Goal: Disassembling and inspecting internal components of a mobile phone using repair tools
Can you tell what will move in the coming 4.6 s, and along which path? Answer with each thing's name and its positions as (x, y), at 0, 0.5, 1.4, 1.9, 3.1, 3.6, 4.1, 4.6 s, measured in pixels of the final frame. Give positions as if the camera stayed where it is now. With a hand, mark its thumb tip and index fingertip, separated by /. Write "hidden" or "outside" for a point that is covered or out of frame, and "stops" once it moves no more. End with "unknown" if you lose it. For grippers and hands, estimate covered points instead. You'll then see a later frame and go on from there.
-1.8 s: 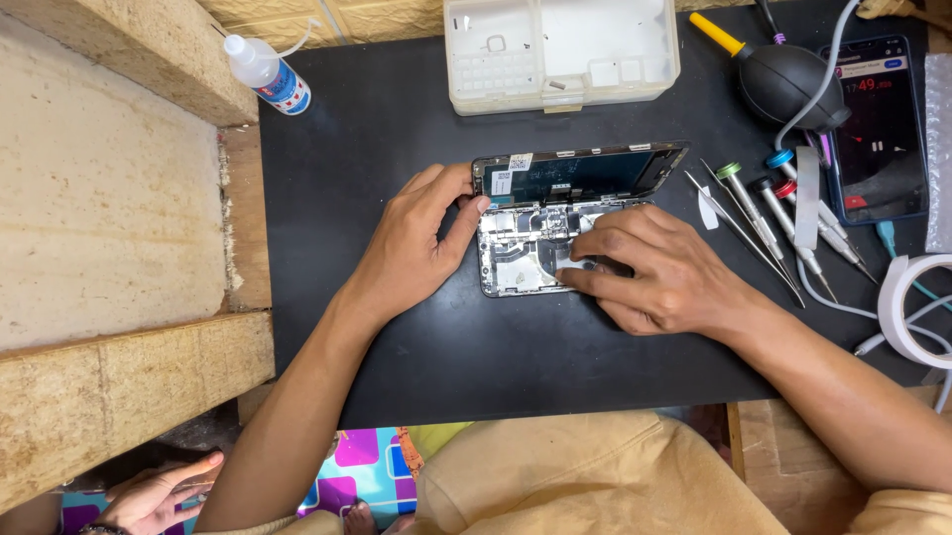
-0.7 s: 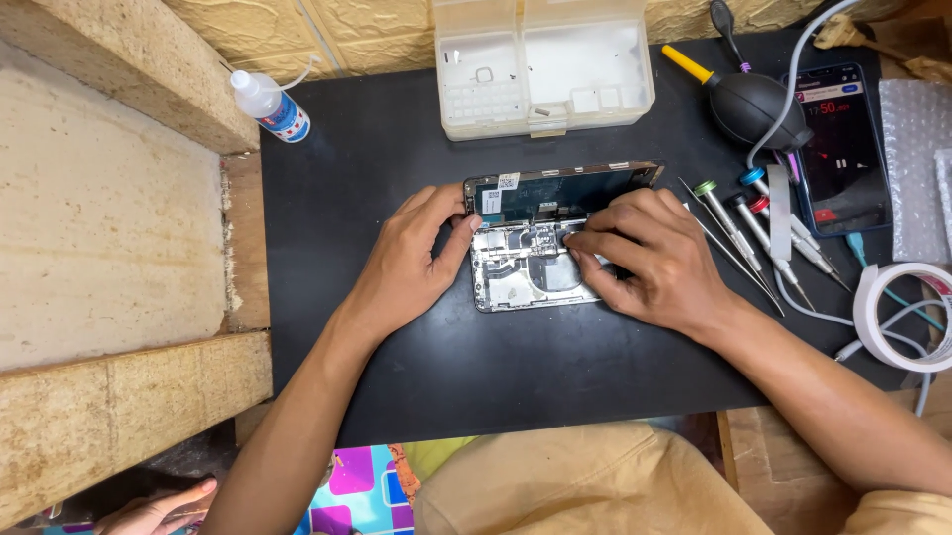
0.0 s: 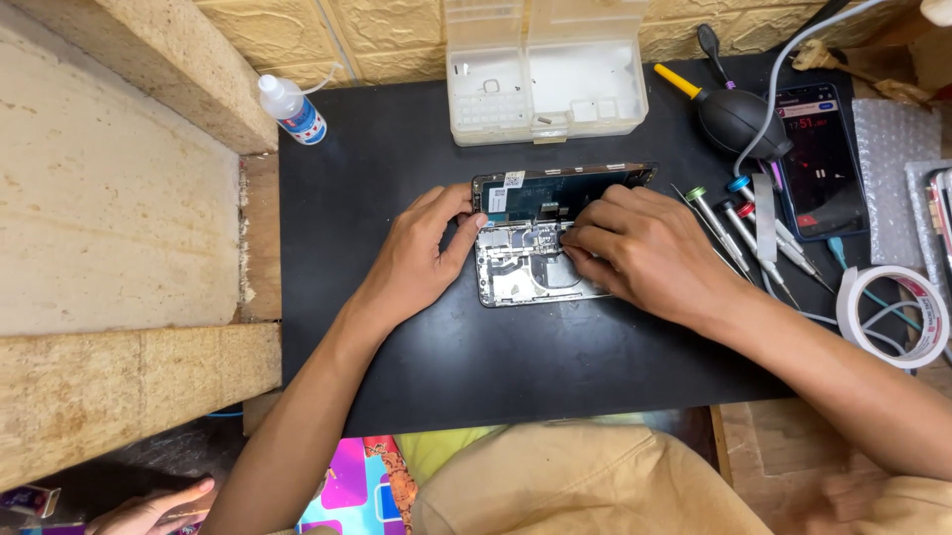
right hand: (564, 244)/(577, 248) (571, 240)/(577, 247) (561, 256)/(575, 259) (562, 242)/(562, 237) (531, 244)/(546, 250) (527, 251)/(544, 255) stops

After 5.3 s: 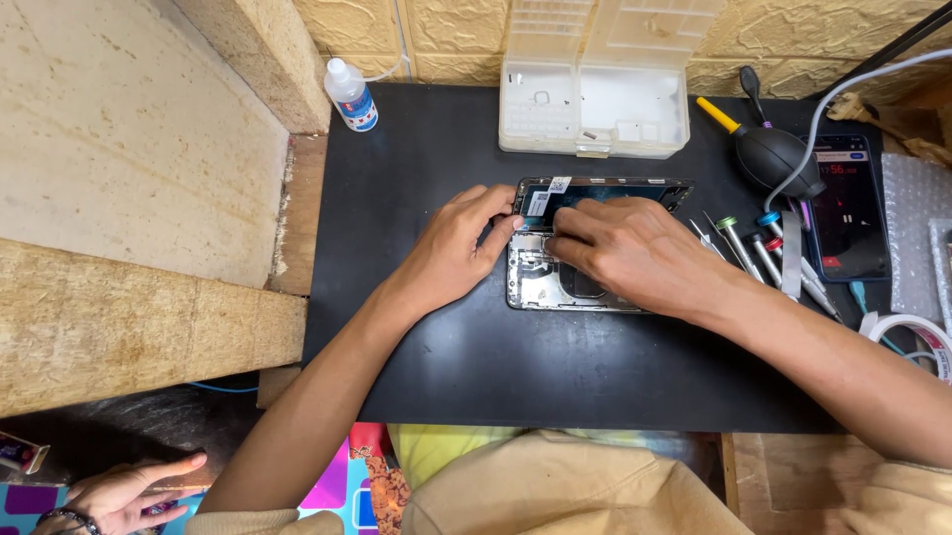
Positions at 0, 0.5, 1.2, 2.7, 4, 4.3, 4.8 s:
phone display panel: (601, 193) (598, 199) (601, 189) (593, 194) (582, 193) (600, 203) (604, 200)
right hand: (564, 243)/(567, 252) (556, 252)/(571, 259) (570, 247)/(572, 253) (563, 248)/(562, 258) (580, 247)/(564, 251) (658, 208)/(663, 161) (680, 175)/(681, 166)

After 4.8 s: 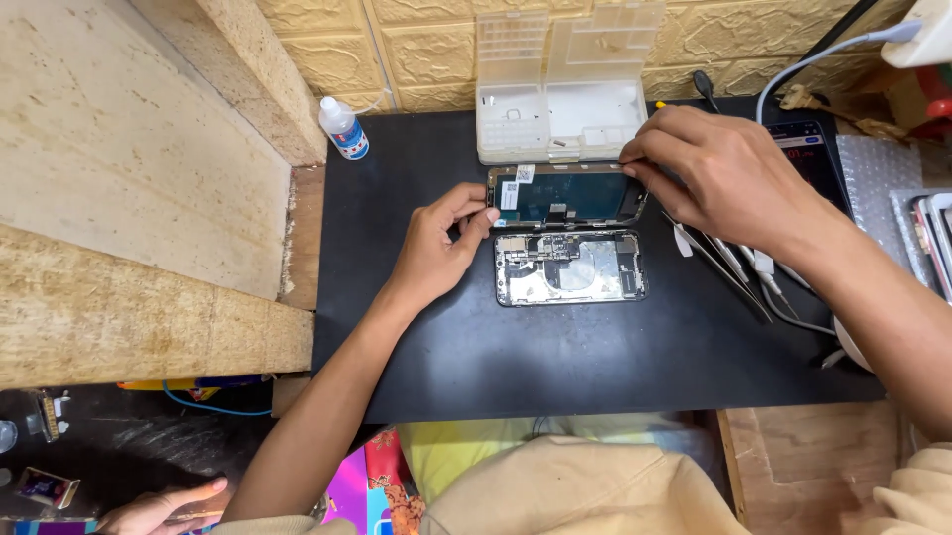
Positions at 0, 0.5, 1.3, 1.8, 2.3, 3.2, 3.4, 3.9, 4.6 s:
phone display panel: (567, 195) (450, 245) (437, 261) (439, 261) (442, 263) (427, 214) stops
opened phone body: (570, 267) (570, 267) (570, 267) (570, 267) (570, 267) (571, 248) stops
left hand: (492, 213)/(496, 206) (412, 168)/(422, 170) (424, 184)/(438, 183) (427, 174)/(431, 190) (433, 180)/(431, 188) (513, 264)/(503, 200) (530, 302)/(514, 220) (519, 290)/(507, 227) (526, 289)/(519, 227)
right hand: (629, 165)/(630, 157) (612, 258)/(603, 225) (602, 251)/(598, 216) (564, 204)/(572, 203) (585, 197)/(581, 189) (599, 284)/(598, 220) (594, 289)/(593, 222) (534, 243)/(533, 218) (531, 203)/(538, 200)

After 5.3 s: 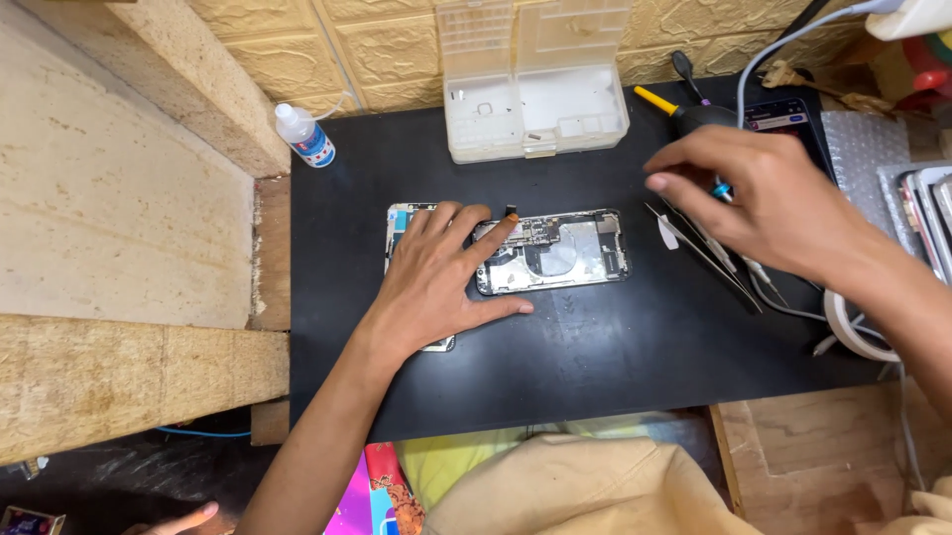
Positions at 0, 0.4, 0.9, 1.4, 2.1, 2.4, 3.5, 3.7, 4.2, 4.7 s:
red-capped screwdriver: (767, 247) (767, 247) (731, 218) (734, 209) (557, 164) (556, 173) (542, 171) stops
left hand: (531, 307)/(513, 220) (528, 306)/(515, 228) (527, 306)/(509, 233) (525, 302)/(508, 227) (521, 306)/(503, 227) (516, 303)/(499, 225) (512, 300)/(497, 225) (513, 298)/(498, 224) (516, 301)/(495, 217) (511, 302)/(489, 215)
right hand: (654, 186)/(650, 174) (775, 198)/(767, 190) (742, 229)/(756, 227) (746, 219)/(753, 218) (549, 195)/(578, 112) (547, 196)/(575, 128) (537, 197)/(555, 127) (539, 203)/(546, 141) (543, 194)/(552, 126) (539, 204)/(548, 132)

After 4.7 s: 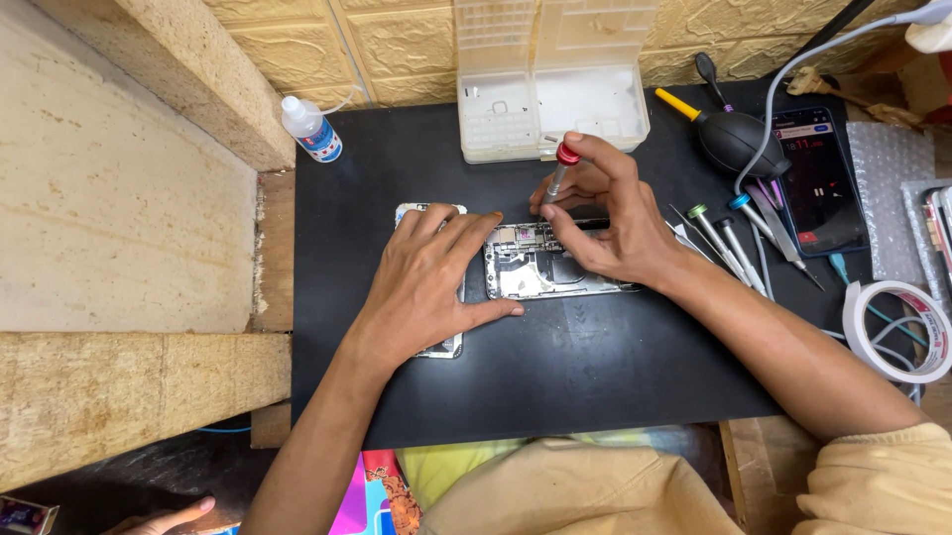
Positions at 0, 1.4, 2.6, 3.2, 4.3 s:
red-capped screwdriver: (556, 180) (559, 182) (562, 184) (563, 184) (579, 159)
right hand: (552, 211)/(567, 138) (549, 210)/(578, 133) (549, 210)/(579, 137) (549, 211)/(579, 137) (556, 195)/(603, 115)

